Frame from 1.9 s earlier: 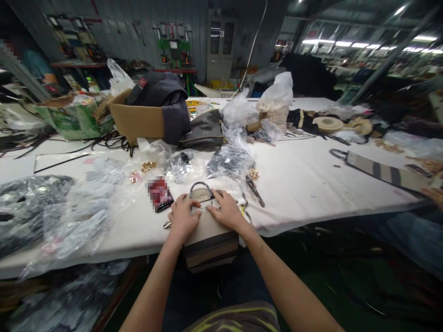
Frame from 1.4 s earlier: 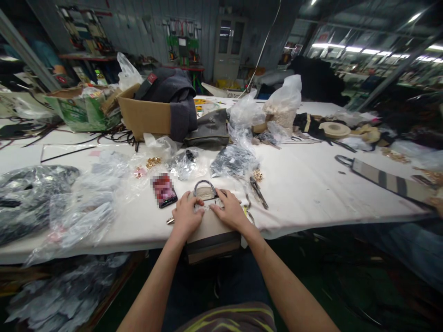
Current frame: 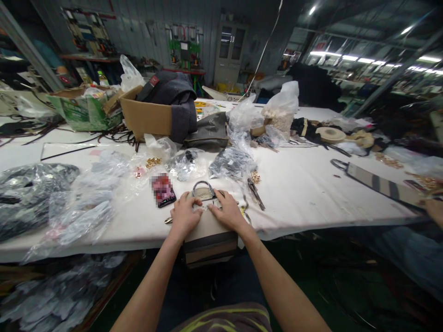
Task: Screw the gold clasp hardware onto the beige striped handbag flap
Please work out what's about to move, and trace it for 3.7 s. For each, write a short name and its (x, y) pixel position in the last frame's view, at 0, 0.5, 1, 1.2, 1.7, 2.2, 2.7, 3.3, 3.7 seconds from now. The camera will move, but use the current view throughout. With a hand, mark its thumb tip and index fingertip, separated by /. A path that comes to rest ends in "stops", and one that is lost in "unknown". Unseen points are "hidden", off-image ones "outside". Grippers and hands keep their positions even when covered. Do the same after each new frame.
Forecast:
right hand: (211, 205)/(213, 190) (210, 205)/(213, 189) (210, 205)/(213, 189) (210, 205)/(213, 189) (210, 205)/(213, 189) (210, 205)/(213, 189) (210, 205)/(214, 189) (210, 204)/(214, 187) (256, 179)/(252, 177)

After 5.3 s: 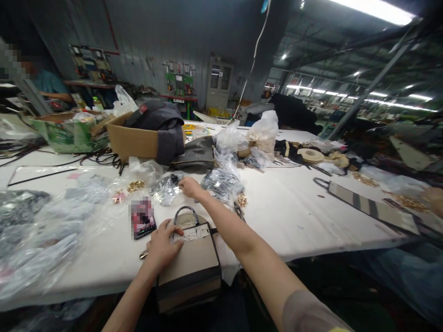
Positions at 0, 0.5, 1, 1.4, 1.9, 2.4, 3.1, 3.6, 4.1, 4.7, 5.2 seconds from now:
dark metal pliers: (239, 212) (239, 212) (239, 212) (239, 212) (239, 212) (239, 212) (242, 214) (262, 230) (193, 230) (188, 228) (185, 228)
small metal clasp plate: hidden (180, 184) (192, 227) (187, 234) (186, 234) (187, 235) stops

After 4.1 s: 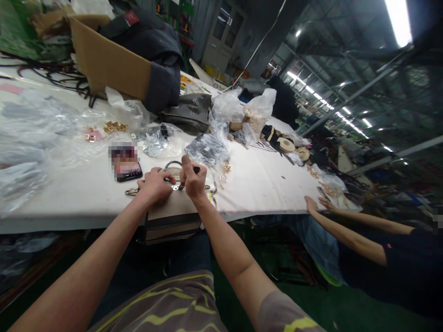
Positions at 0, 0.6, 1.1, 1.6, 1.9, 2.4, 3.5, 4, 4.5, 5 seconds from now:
right hand: (183, 156)/(185, 178) (174, 157)/(180, 176) (174, 156)/(181, 177) (175, 156)/(181, 176) (175, 155)/(182, 177) (175, 155)/(181, 177) (176, 155)/(183, 177) (184, 151)/(187, 172) (184, 152)/(187, 172) (189, 153)/(192, 172)

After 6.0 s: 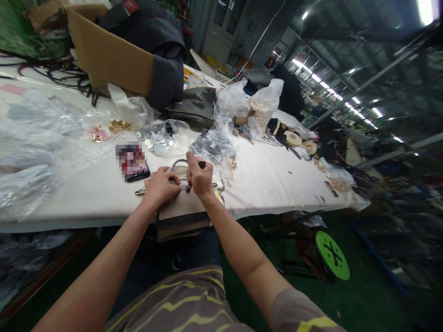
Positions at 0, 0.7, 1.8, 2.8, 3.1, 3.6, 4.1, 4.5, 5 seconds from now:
beige striped handbag: (182, 208) (183, 206) (183, 207) (179, 211) (180, 208) (188, 215) stops
dark metal pliers: (195, 177) (191, 176) (196, 170) (180, 186) (202, 186) (209, 186) stops
left hand: (179, 187)/(178, 185) (178, 186)/(175, 185) (177, 187)/(176, 186) (178, 185)/(177, 181) (172, 184)/(169, 175) (190, 195)/(181, 190) (188, 199)/(185, 192) (186, 199)/(185, 190) (186, 203)/(186, 192)
right hand: (189, 152)/(193, 171) (184, 139)/(192, 155) (191, 139)/(197, 159) (170, 174)/(184, 189) (207, 159)/(204, 178) (211, 154)/(211, 175) (208, 154)/(209, 172) (208, 154)/(209, 173) (209, 162)/(209, 181)

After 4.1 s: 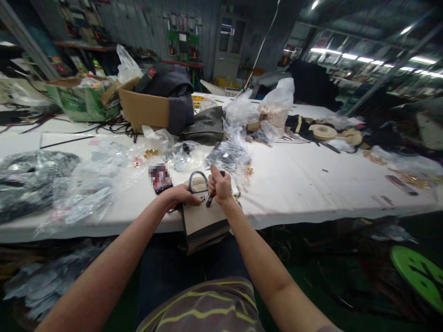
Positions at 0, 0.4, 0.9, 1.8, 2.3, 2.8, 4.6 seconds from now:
dark metal pliers: (215, 192) (213, 193) (214, 193) (208, 189) (208, 192) (210, 189) (198, 183)
right hand: (210, 164)/(217, 180) (210, 164)/(217, 181) (210, 170)/(216, 187) (198, 175)/(204, 193) (206, 165)/(213, 184) (204, 158)/(212, 175) (185, 156)/(197, 171)

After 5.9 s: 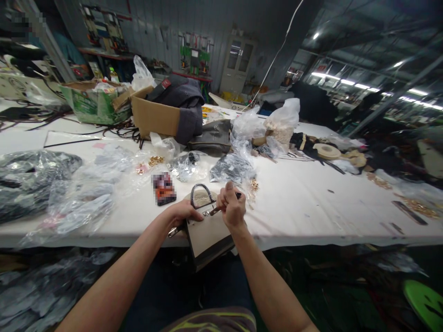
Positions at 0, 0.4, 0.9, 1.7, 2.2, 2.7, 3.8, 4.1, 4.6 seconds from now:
beige striped handbag: (210, 235) (209, 235) (208, 235) (211, 233) (211, 233) (208, 229) (205, 229) (206, 234) (204, 226)
dark metal pliers: (223, 206) (228, 206) (220, 206) (260, 206) (274, 205) stops
left hand: (204, 221)/(206, 211) (206, 221)/(206, 213) (207, 222)/(206, 212) (204, 222)/(205, 210) (207, 222)/(209, 214) (203, 213)/(199, 208) (201, 205)/(190, 206) (199, 203)/(189, 204) (196, 203)/(188, 200)
right hand: (231, 182)/(230, 203) (232, 183)/(231, 204) (217, 184)/(219, 203) (258, 186)/(264, 190) (228, 209)/(222, 200) (224, 205)/(223, 208) (221, 203)/(214, 198) stops

